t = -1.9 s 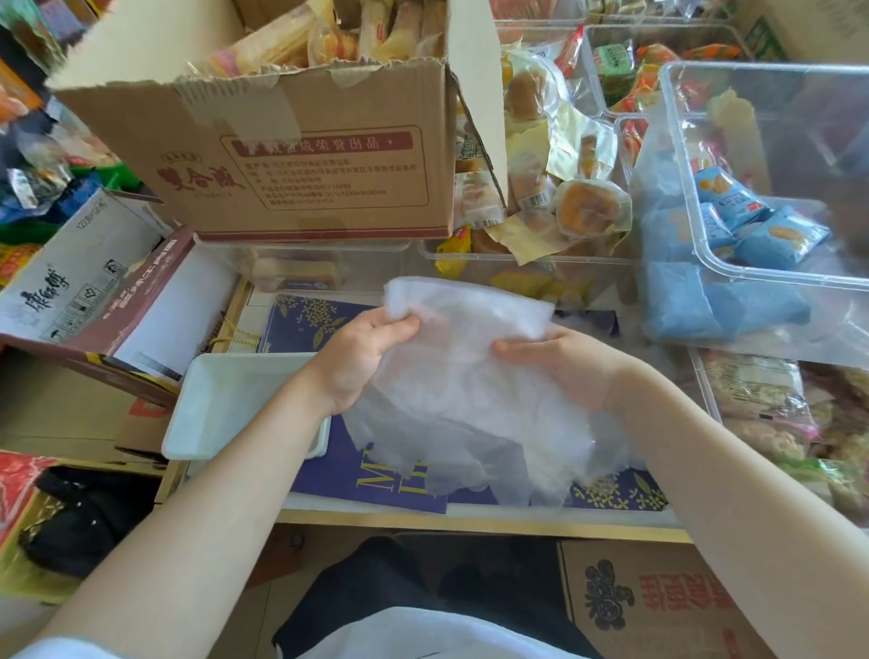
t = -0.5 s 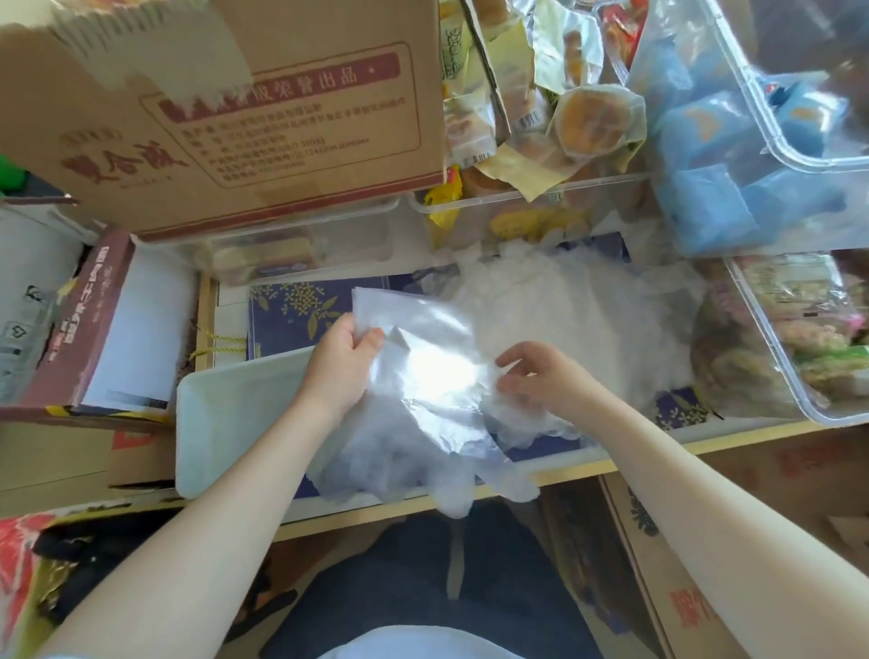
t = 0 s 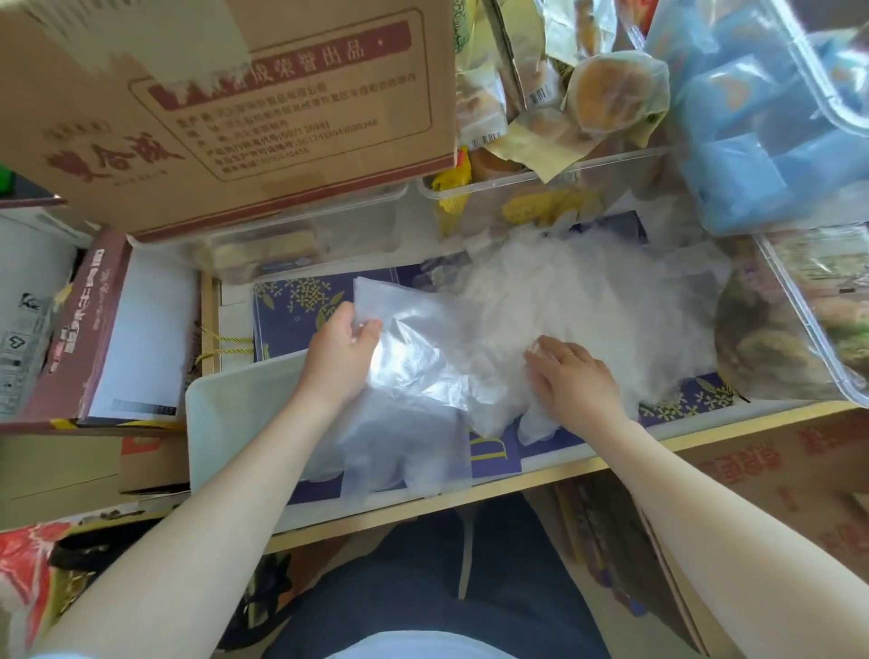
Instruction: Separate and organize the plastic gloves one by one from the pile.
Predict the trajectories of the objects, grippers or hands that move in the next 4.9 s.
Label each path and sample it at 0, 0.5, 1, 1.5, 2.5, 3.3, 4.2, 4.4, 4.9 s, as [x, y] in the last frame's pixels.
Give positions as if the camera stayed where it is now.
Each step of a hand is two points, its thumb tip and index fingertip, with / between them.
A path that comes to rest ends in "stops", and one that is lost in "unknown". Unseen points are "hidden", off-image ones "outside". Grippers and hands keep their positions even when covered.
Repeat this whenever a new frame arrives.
stack of clear plastic gloves: [401, 391] [396, 379] [405, 403] [405, 377] [388, 312] [455, 306] [446, 398] [447, 392] [453, 386]
clear plastic glove: [536, 333] [559, 278] [527, 365] [534, 351] [471, 297] [474, 295] hidden hidden hidden
left hand: [375, 317]/[368, 332] [374, 300]/[366, 322] [380, 331]/[375, 350] [364, 305]/[363, 323] [361, 278]/[381, 276] [415, 272]/[445, 263] [418, 350]/[428, 330] [427, 331]/[436, 307] [444, 309]/[451, 298]
right hand: [531, 368]/[528, 348] [594, 299]/[585, 301] [575, 347]/[616, 333] [594, 336]/[608, 307] [495, 235]/[500, 255] [502, 230]/[503, 251] [498, 336]/[503, 347] [521, 322]/[521, 324] [515, 311]/[516, 314]

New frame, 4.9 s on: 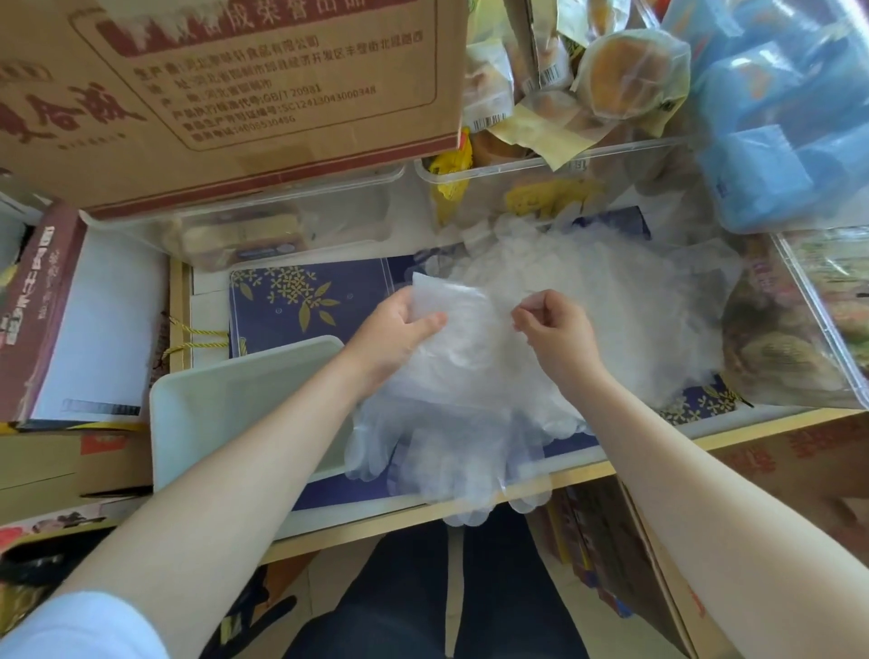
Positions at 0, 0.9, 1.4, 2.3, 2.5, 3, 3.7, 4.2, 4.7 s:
stack of clear plastic gloves: [451, 387] [504, 312] [507, 297] [526, 287] [536, 293] [522, 325] [540, 282] [549, 311] [558, 321]
left hand: [443, 304]/[451, 292] [441, 314]/[447, 297] [445, 284]/[436, 298] [479, 242]/[511, 256] [495, 246]/[521, 267] [472, 222]/[517, 228] [414, 220]/[480, 235] [502, 303]/[506, 301] [428, 250]/[445, 250]
right hand: [518, 309]/[519, 311] [575, 267]/[569, 261] [553, 307]/[544, 305] [512, 301]/[531, 222] [576, 246]/[575, 220] [569, 299]/[547, 300] [582, 255]/[579, 258] [580, 279]/[570, 279] [619, 287]/[623, 292]

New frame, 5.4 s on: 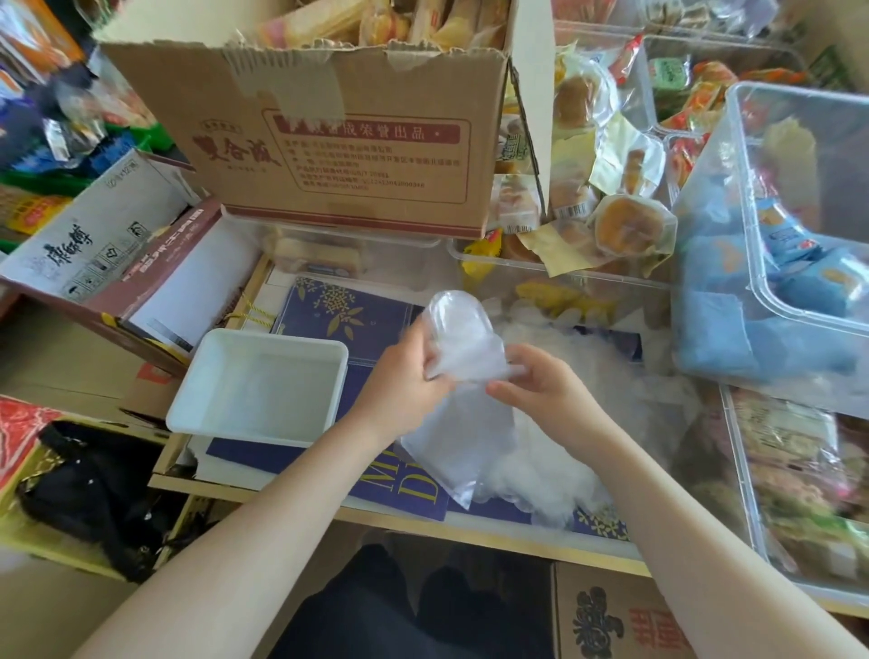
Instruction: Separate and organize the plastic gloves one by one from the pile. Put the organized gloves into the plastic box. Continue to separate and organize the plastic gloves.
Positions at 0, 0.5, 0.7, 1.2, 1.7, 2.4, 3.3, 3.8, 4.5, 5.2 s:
stack of clear plastic gloves: [462, 401] [491, 436] [488, 431] [441, 419] [290, 391] [283, 403] [295, 403] [272, 391] stops
left hand: [460, 368]/[446, 303] [487, 392]/[488, 373] [474, 373]/[466, 321] [405, 355]/[412, 360] [236, 338]/[253, 364] [230, 415]/[249, 395] [264, 394]/[269, 373] [401, 360]/[408, 362] [523, 341]/[511, 317] [499, 367]/[501, 366]
right hand: [488, 390]/[484, 363] [486, 374]/[493, 386] [486, 376]/[479, 384] [457, 398]/[464, 394] [331, 376]/[346, 349] [329, 388]/[345, 354] [359, 400]/[359, 386] [533, 432]/[568, 408] [564, 405]/[548, 414] [555, 369]/[574, 344]

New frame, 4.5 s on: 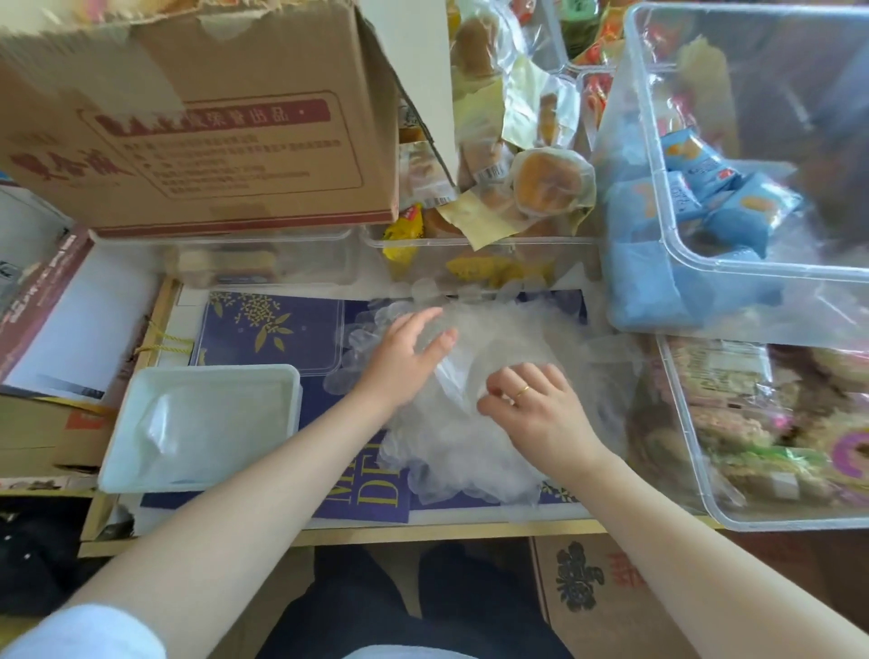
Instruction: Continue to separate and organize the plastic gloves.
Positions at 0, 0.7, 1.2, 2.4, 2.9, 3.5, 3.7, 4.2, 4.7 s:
clear plastic glove: [475, 380] [457, 393] [414, 387] [357, 442] [394, 444] [386, 468] [388, 471] [354, 414] [327, 382]
clear plastic glove: hidden hidden hidden [476, 367] [481, 328] [484, 374] [477, 366] [455, 357] [468, 374]
left hand: [454, 327]/[441, 302] [432, 360]/[434, 360] [386, 404]/[368, 349] [361, 375]/[370, 385] [419, 365]/[429, 381] [395, 377]/[409, 388] [417, 387]/[432, 400] [376, 347]/[384, 357] [326, 312]/[332, 326]
right hand: [506, 387]/[491, 400] [490, 352]/[508, 319] [484, 355]/[493, 362] [495, 357]/[489, 368] [471, 331]/[453, 328] [528, 335]/[508, 338] [499, 359]/[512, 340] [504, 315]/[501, 267] [401, 273]/[406, 277]

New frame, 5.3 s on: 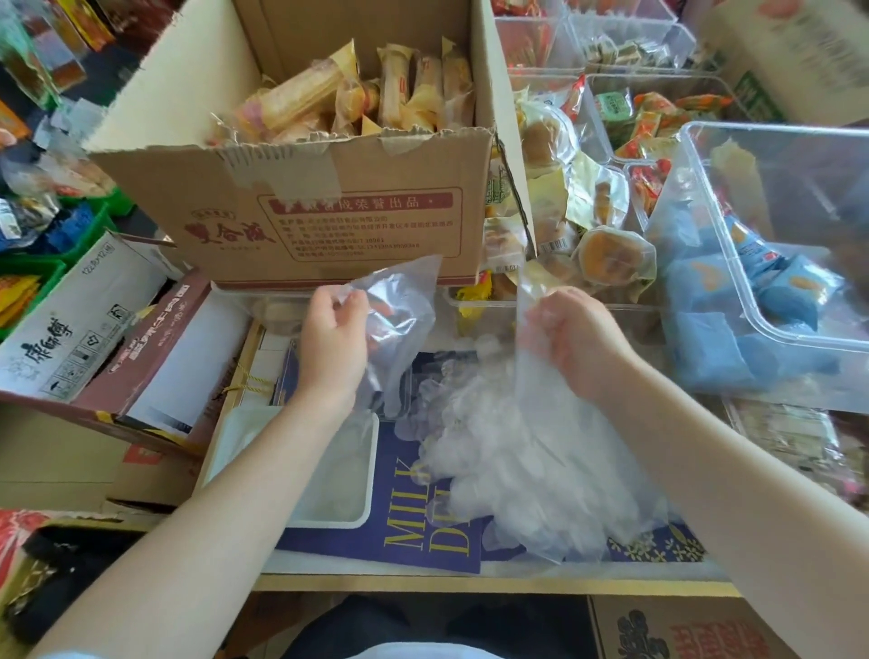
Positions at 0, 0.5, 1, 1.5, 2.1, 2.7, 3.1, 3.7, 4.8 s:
clear plastic glove: [390, 326] [439, 388] [433, 391] [437, 413] [467, 432] [483, 441] [456, 425] [417, 464] [460, 449]
clear plastic glove: [563, 401] [471, 410] [479, 413] [485, 422] [495, 433] [499, 441] [469, 430] hidden hidden
clear plastic glove: hidden hidden hidden hidden hidden hidden hidden [533, 442] [530, 368]
left hand: [355, 290]/[364, 299] [429, 324]/[456, 335] [434, 342]/[453, 337] [437, 388]/[444, 384] [478, 394]/[460, 399] [490, 388]/[492, 390] [426, 366]/[432, 381] [390, 384]/[395, 408] [471, 391]/[483, 414]
right hand: [536, 312]/[538, 310] [443, 325]/[430, 337] [475, 340]/[477, 316] [475, 336]/[475, 339] [497, 345]/[500, 350] [500, 375]/[501, 380] [531, 413]/[532, 419] [542, 459]/[536, 452] [583, 370]/[582, 386]

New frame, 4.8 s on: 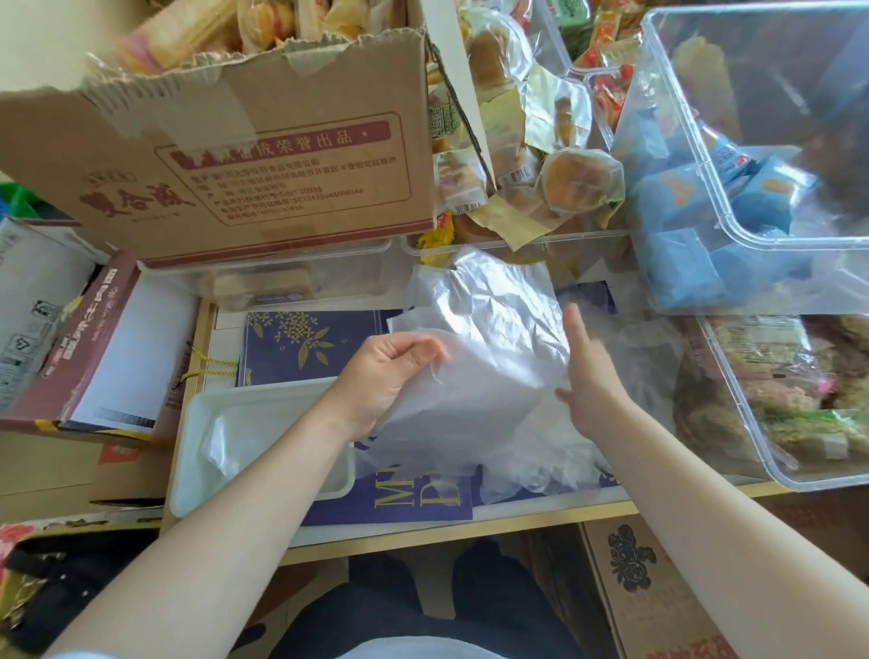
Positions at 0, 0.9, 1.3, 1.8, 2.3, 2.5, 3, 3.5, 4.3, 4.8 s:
clear plastic glove: [434, 408] [385, 327] [423, 351] [436, 369] [470, 343] [470, 334] [469, 337] [460, 355] [394, 441] [401, 438]
clear plastic glove: [502, 312] [483, 382] [503, 350] [486, 364] [499, 341] hidden hidden hidden hidden hidden
left hand: [439, 345]/[454, 368] [360, 268]/[380, 282] [437, 281]/[462, 286] [448, 287]/[479, 300] [451, 312]/[453, 322] [446, 305]/[451, 320] [432, 308]/[424, 330] [429, 305]/[439, 309] [375, 342]/[376, 358] [402, 361]/[409, 387]
right hand: [556, 307]/[557, 323] [486, 378]/[463, 375] [477, 283]/[488, 288] [478, 302]/[506, 309] [534, 295]/[535, 232] [525, 307]/[490, 304] [522, 282]/[506, 296] [509, 299]/[493, 319] [537, 416]/[553, 361] [552, 366]/[536, 367]

